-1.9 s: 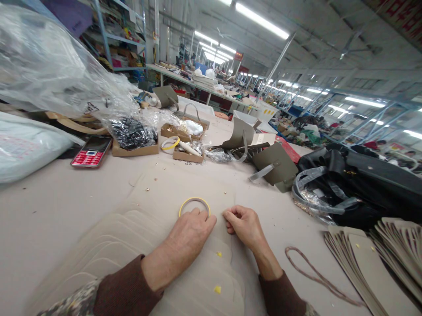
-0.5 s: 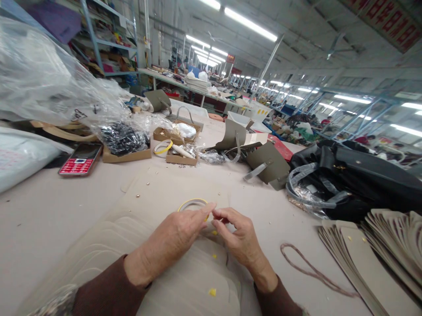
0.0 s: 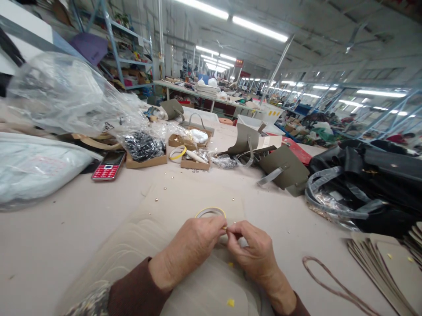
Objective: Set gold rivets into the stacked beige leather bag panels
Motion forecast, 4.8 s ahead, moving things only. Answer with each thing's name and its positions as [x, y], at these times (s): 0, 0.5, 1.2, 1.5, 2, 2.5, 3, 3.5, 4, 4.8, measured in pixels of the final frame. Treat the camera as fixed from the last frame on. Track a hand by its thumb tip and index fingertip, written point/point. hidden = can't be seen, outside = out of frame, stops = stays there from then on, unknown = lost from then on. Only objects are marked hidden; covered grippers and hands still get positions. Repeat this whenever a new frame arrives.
yellow tape roll: [211, 219] [207, 213] [205, 212] [205, 213] [202, 214] [209, 217] [207, 215] [204, 213] [205, 214] [201, 214]
left hand: [220, 231]/[221, 235] [219, 224]/[220, 229] [213, 227]/[217, 230] [213, 226]/[218, 230] [212, 225]/[216, 230] [219, 228]/[229, 213] [219, 225]/[220, 233] [212, 227]/[217, 231] [213, 228]/[218, 232] [215, 225]/[216, 231]
right hand: [235, 234]/[228, 238] [238, 219]/[238, 224] [235, 223]/[236, 231] [238, 219]/[240, 221] [236, 233]/[233, 238] [230, 228]/[224, 228] [233, 229]/[229, 232] [239, 212]/[239, 217] [235, 217]/[237, 222] [235, 218]/[232, 222]

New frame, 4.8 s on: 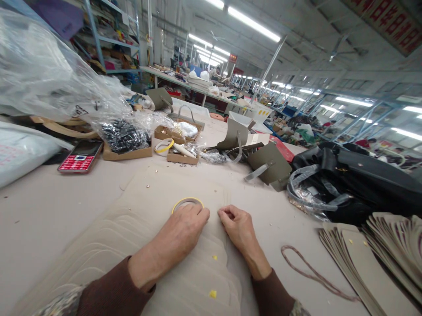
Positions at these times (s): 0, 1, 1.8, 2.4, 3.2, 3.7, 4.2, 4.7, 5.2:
yellow tape roll: [187, 210] [194, 211] [185, 196] [179, 205] [179, 205] [187, 203] [195, 209] [197, 208] [188, 206]
left hand: [201, 220]/[202, 226] [204, 220]/[205, 225] [194, 208]/[197, 213] [191, 216]/[192, 221] [193, 216]/[193, 222] [196, 214]/[202, 213] [205, 223]/[215, 207] [207, 220]/[208, 230] [196, 220]/[200, 224]
right hand: [222, 213]/[219, 217] [217, 223]/[211, 225] [219, 210]/[217, 214] [215, 221]/[213, 228] [214, 221]/[211, 225] [221, 240]/[215, 246] [216, 223]/[210, 225] [219, 216]/[218, 222] [219, 218]/[221, 224]

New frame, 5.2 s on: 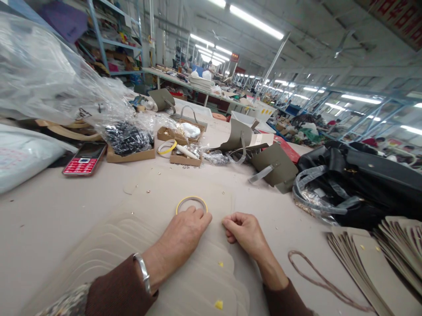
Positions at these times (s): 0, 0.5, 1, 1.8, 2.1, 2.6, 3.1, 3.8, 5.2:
yellow tape roll: [191, 209] [189, 211] [195, 209] [198, 213] [201, 212] [195, 209] [194, 208] [193, 207] [200, 211]
left hand: [199, 223]/[204, 227] [197, 224]/[203, 230] [205, 222]/[207, 227] [209, 224]/[210, 230] [211, 224]/[212, 231] [204, 225]/[209, 227] [203, 222]/[208, 226] [207, 221]/[206, 227] [210, 223]/[210, 233]
right hand: [223, 221]/[225, 227] [227, 219]/[227, 218] [222, 230]/[220, 237] [222, 228]/[215, 232] [226, 212]/[226, 218] [223, 214]/[222, 219] [226, 214]/[225, 218] [220, 229]/[216, 233] [218, 219]/[219, 224]

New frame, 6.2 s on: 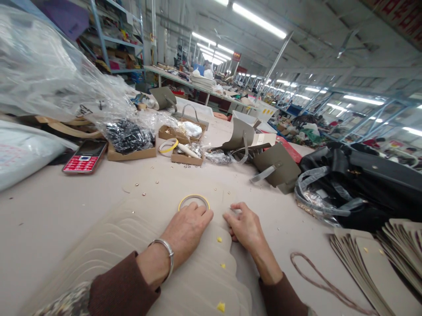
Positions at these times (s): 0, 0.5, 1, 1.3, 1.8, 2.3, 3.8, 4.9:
yellow tape roll: [194, 207] [191, 207] [191, 200] [193, 196] [184, 198] [199, 206] [194, 204] [199, 199]
left hand: [200, 220]/[206, 226] [202, 219]/[206, 223] [198, 212]/[204, 214] [198, 208]/[204, 212] [196, 208]/[197, 212] [207, 215]/[216, 199] [204, 219]/[206, 222] [207, 209]/[211, 210]
right hand: [227, 213]/[228, 211] [225, 214]/[223, 219] [229, 217]/[225, 217] [222, 211]/[223, 204] [233, 213]/[230, 210] [221, 216]/[215, 210] [221, 207]/[219, 214] [224, 226]/[218, 230]

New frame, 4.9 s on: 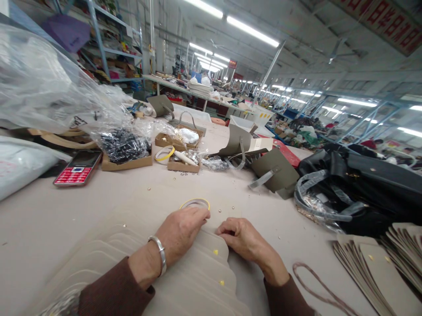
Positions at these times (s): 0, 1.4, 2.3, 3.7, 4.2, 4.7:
yellow tape roll: [195, 209] [190, 212] [187, 213] [198, 215] [197, 220] [201, 215]
left hand: [203, 220]/[208, 220] [197, 224]/[203, 228] [196, 225]/[202, 230] [209, 227]/[215, 219] [210, 227]/[210, 234] [212, 231]/[213, 235]
right hand: [222, 237]/[216, 242] [223, 207]/[224, 213] [223, 209]/[221, 214] [219, 225]/[212, 223] [225, 232]/[217, 233] [231, 226]/[231, 230]

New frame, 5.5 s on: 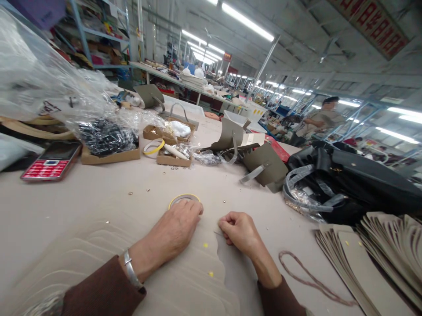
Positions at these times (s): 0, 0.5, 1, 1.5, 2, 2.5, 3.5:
yellow tape roll: [185, 205] [186, 204] [196, 210] [196, 216] [193, 212] [187, 211] [187, 212]
left hand: [196, 217]/[200, 220] [198, 215]/[201, 220] [204, 222]/[216, 213] [204, 227]/[212, 223] [204, 223]/[203, 234] [195, 224]/[200, 229] [197, 223]/[199, 230]
right hand: [222, 224]/[221, 229] [222, 223]/[220, 227] [225, 220]/[219, 219] [216, 227]/[210, 231] [210, 223]/[210, 229] [226, 210]/[228, 216] [224, 213]/[224, 218]

